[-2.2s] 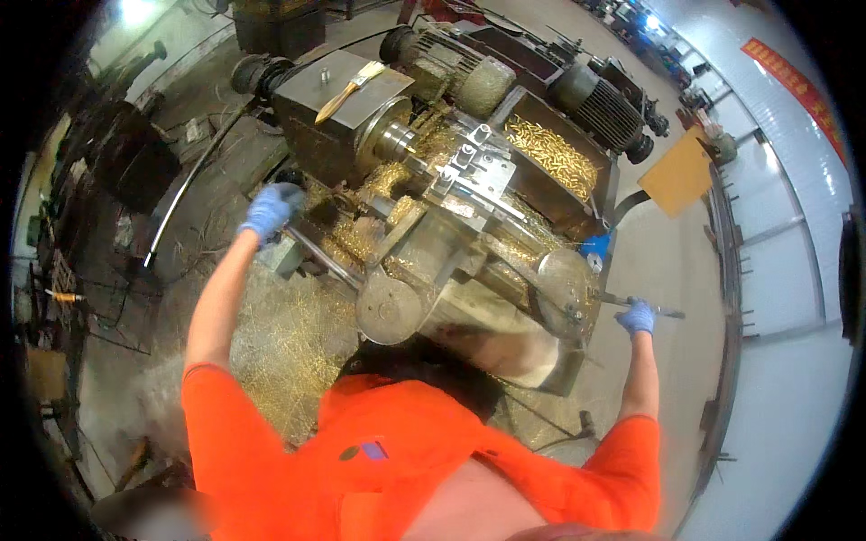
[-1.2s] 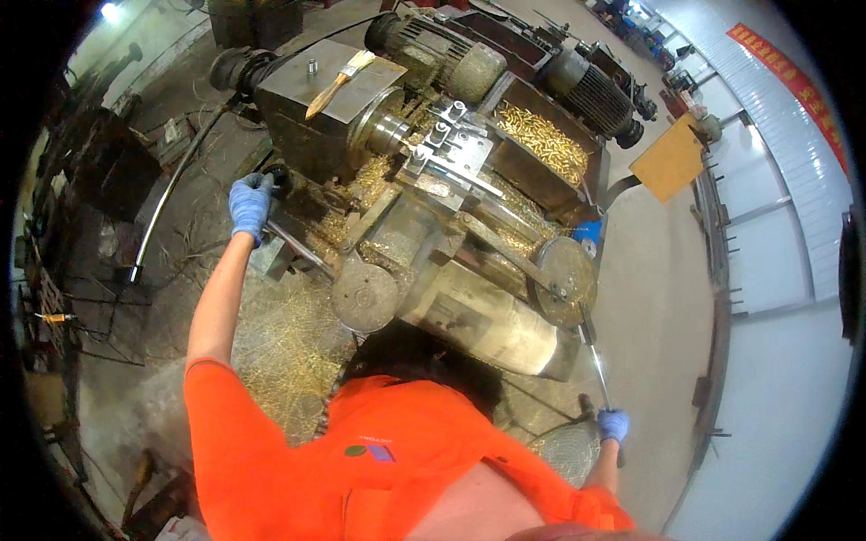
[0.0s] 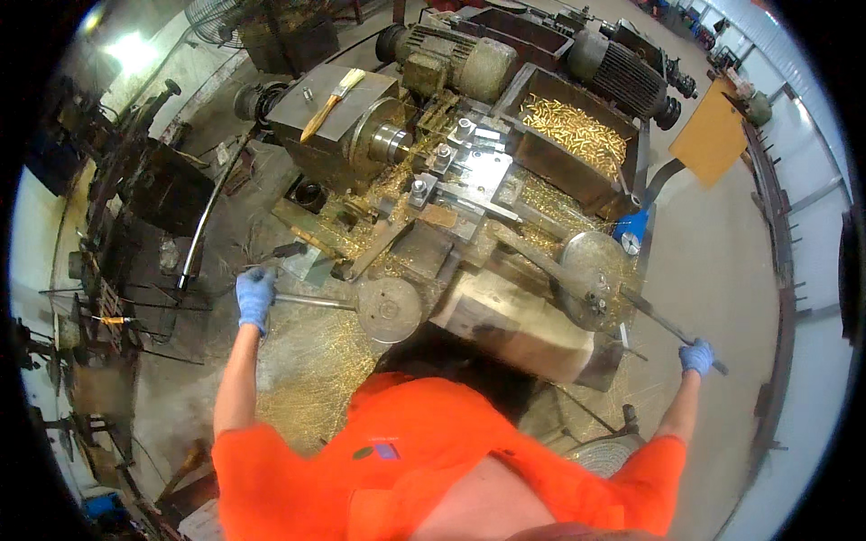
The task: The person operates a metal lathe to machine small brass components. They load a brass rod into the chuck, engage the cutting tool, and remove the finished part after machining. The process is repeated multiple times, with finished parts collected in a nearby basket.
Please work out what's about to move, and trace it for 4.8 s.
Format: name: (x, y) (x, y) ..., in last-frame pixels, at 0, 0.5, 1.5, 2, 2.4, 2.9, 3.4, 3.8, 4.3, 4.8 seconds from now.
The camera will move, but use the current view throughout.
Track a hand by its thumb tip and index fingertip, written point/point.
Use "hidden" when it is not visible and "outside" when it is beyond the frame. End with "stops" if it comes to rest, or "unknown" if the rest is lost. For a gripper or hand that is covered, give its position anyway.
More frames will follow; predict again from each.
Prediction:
steel lever with flat dark grip: (671, 329) (660, 368) (659, 372) (663, 377) (660, 381) (656, 387) (653, 395) (652, 395) (645, 398) (679, 311)
left hand: (273, 267)/(273, 278) (265, 286)/(267, 293) (278, 266)/(271, 271) (298, 265)/(292, 264) (297, 263)/(291, 264) (296, 262)/(290, 263) (295, 262)/(289, 262) (295, 261)/(290, 260) (289, 266)/(284, 264) (276, 285)/(276, 293)
right hand: (685, 348)/(695, 345) (682, 407)/(687, 413) (674, 421)/(679, 426) (669, 425)/(677, 430) (666, 431)/(672, 437) (658, 438)/(664, 445) (652, 443)/(659, 452) (646, 447)/(655, 457) (634, 423)/(648, 422) (674, 309)/(687, 298)

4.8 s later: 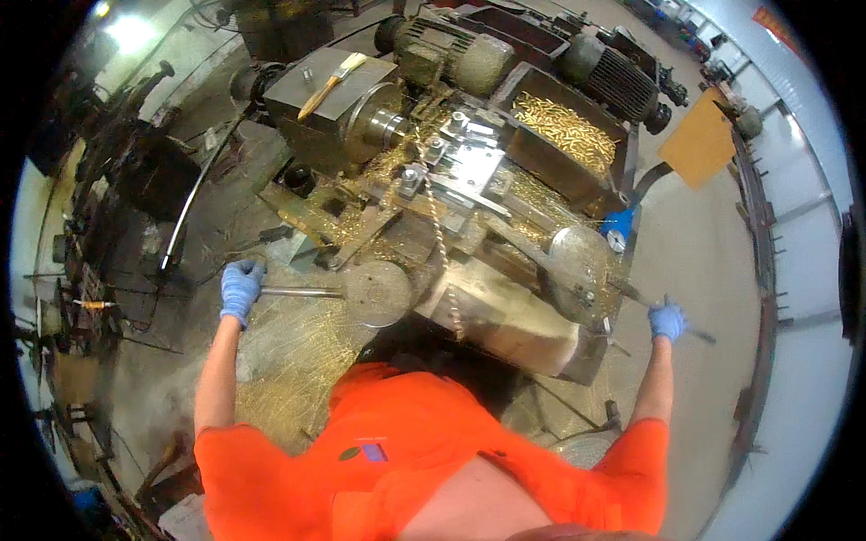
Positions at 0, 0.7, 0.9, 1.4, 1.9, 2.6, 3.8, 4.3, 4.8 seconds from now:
steel lever with brass tip: (291, 291) (304, 343) (306, 347) (302, 339) (301, 333) (301, 333) (315, 325) stops
steel lever with flat dark grip: (660, 310) (659, 313) (655, 321) (641, 364) (638, 369) (639, 369) (639, 376) (636, 383) (632, 389)
steel tool slide with cutters: (463, 162) (449, 183) (445, 182) (440, 174) (450, 169) (454, 167) stops
left hand: (259, 261)/(259, 270) (264, 340)/(271, 354) (267, 348)/(273, 363) (268, 342)/(269, 354) (459, 332)/(469, 315) (435, 315)/(435, 304) (326, 332)/(320, 330) stops
right hand: (656, 307)/(669, 297) (653, 311)/(662, 308) (650, 320)/(660, 319) (632, 361)/(642, 360) (631, 361)/(639, 365) (631, 363)/(640, 366) (647, 416)/(651, 423) (644, 422)/(647, 428) (637, 428)/(644, 436)

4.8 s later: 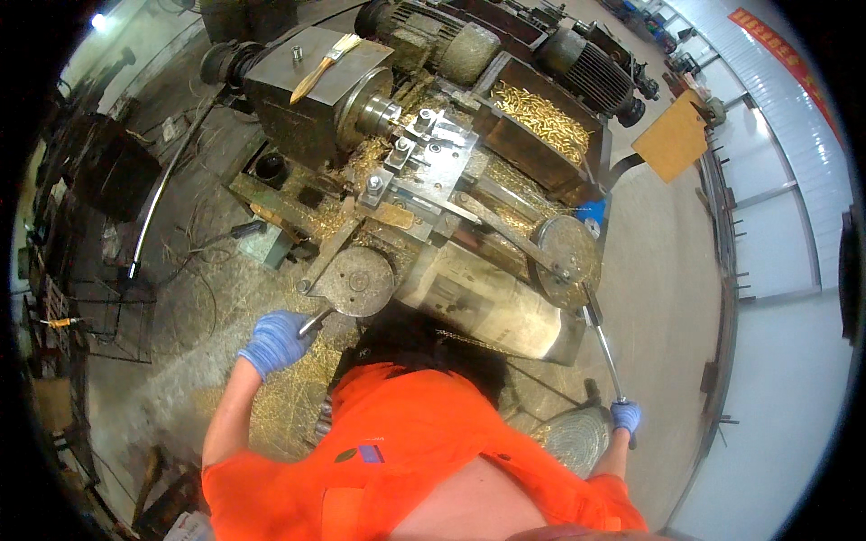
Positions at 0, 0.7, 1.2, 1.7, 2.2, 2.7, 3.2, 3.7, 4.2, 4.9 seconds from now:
steel lever with brass tip: (303, 329) (298, 331) (302, 356) (293, 247) (282, 230) (300, 243) (299, 223) stops
steel lever with flat dark grip: (610, 367) (604, 369) (637, 280) (632, 318) (598, 358) (637, 288) (640, 269) stops
steel tool slide with cutters: (429, 160) (424, 162) (444, 165) (451, 143) (439, 130) (457, 144) (466, 132) stops
left hand: (313, 336)/(304, 333) (314, 339)/(305, 331) (248, 356)/(260, 365) (253, 185)/(255, 200) (257, 168)/(258, 181) (276, 184)/(271, 190) (247, 221)/(236, 219) (247, 230)/(240, 220) (256, 228)/(251, 220) (253, 229)/(249, 225)
right hand: (615, 403)/(622, 409) (598, 380)/(605, 381) (635, 279)/(642, 276) (627, 321)/(633, 313) (589, 363)/(597, 367) (617, 283)/(631, 272) (579, 358)/(589, 357) (453, 364)/(458, 346) (511, 391)/(525, 390) (517, 372)/(520, 369)

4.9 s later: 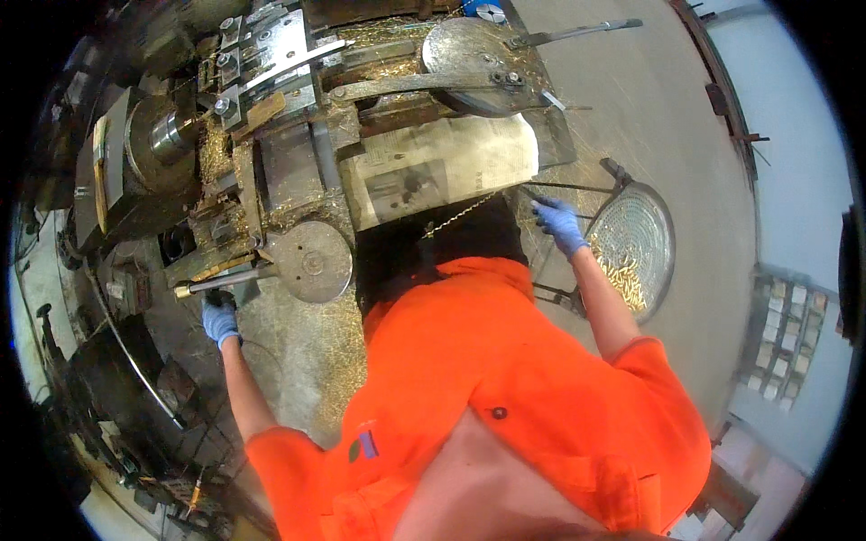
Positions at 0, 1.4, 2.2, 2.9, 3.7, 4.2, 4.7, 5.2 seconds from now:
long curved lever with black tip: (118, 342) (118, 342) (118, 342) (126, 336) (146, 345) stops
small brass part: (195, 123) (195, 123) (195, 123) (211, 151) (238, 191) (289, 233) (291, 211) (306, 213)
left hand: (223, 293)/(218, 293) (223, 295)/(217, 290) (208, 323)/(200, 319) (171, 391)/(168, 394) (181, 294)/(177, 282) (276, 233)/(311, 218) (286, 208)/(307, 199) (313, 224)/(343, 200)
right hand: (533, 206)/(534, 198) (545, 216)/(538, 218) (499, 106)/(500, 96) (206, 141)/(217, 113) (268, 210)/(285, 190) (343, 236)/(326, 207) (345, 261)/(307, 209) (342, 275)/(306, 234)

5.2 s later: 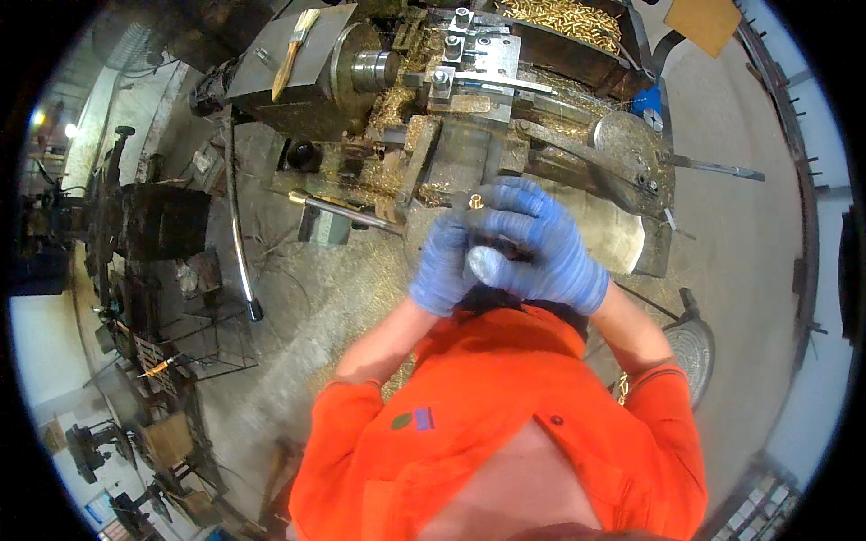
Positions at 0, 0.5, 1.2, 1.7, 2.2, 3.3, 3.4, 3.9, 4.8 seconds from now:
wooden-handled paintbrush: (294, 51) (294, 51) (294, 51) (294, 51) (289, 57) (416, 65) (414, 73) (417, 42) (295, 58)
small brass part: (476, 202) (491, 198) (510, 213) (553, 163) hidden hidden hidden hidden hidden
left hand: (466, 213)/(497, 209) (480, 200)/(500, 212) (490, 209)/(506, 230) (428, 192)/(437, 198) (301, 88)/(279, 73) (415, 76)/(413, 69) (411, 78)/(410, 72) (415, 45)/(409, 43) (301, 80)/(287, 69)
right hand: (481, 263)/(472, 217) (495, 248)/(492, 216) (513, 256)/(511, 232) (563, 200)/(564, 177) (536, 135)/(542, 103) (584, 207)/(591, 196) (588, 213)/(593, 202) (598, 228)/(604, 219) (593, 237)/(600, 229)

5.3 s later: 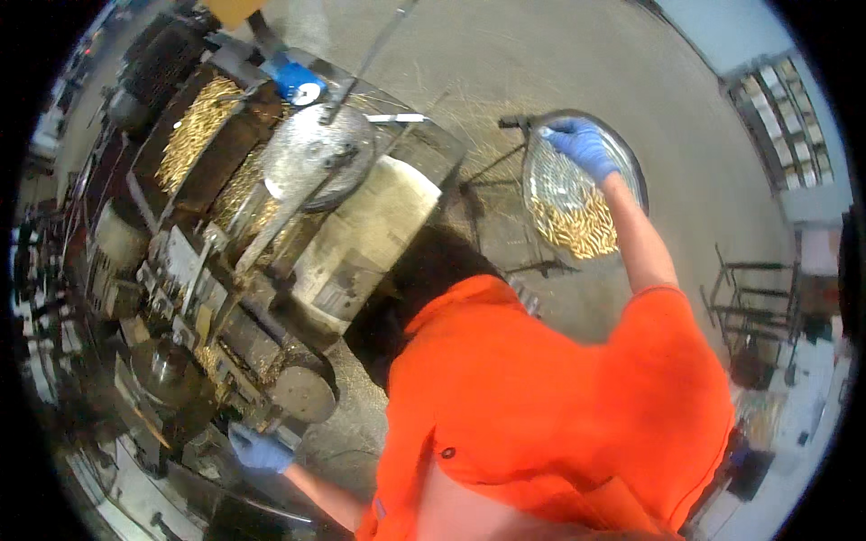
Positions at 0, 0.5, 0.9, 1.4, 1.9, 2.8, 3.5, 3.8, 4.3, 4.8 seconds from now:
long curved lever with black tip: (238, 503) (238, 503) (238, 503) (238, 503) (238, 503) (238, 503) (236, 482) (230, 501) (235, 509) (235, 509)
small brass part: hidden hidden (545, 209) (467, 245) (307, 324) (186, 368) (180, 360) (177, 357) stops
left hand: (235, 422)/(232, 421) (230, 413)/(226, 415) (231, 411)/(226, 412) (246, 366)/(242, 352) (312, 331)/(305, 317) (249, 497)/(243, 498) (299, 494)/(297, 500) (275, 531)/(268, 530) (262, 481)/(259, 486) (283, 443)/(278, 442)
right hand: (541, 135)/(545, 130) (553, 228)/(558, 215) (549, 222)/(555, 204) (398, 279)/(379, 259) (339, 360)/(329, 339) (213, 369)/(202, 356) (200, 355)/(193, 329) (197, 356)/(190, 335) (217, 337)/(206, 321) (364, 135)/(366, 118)

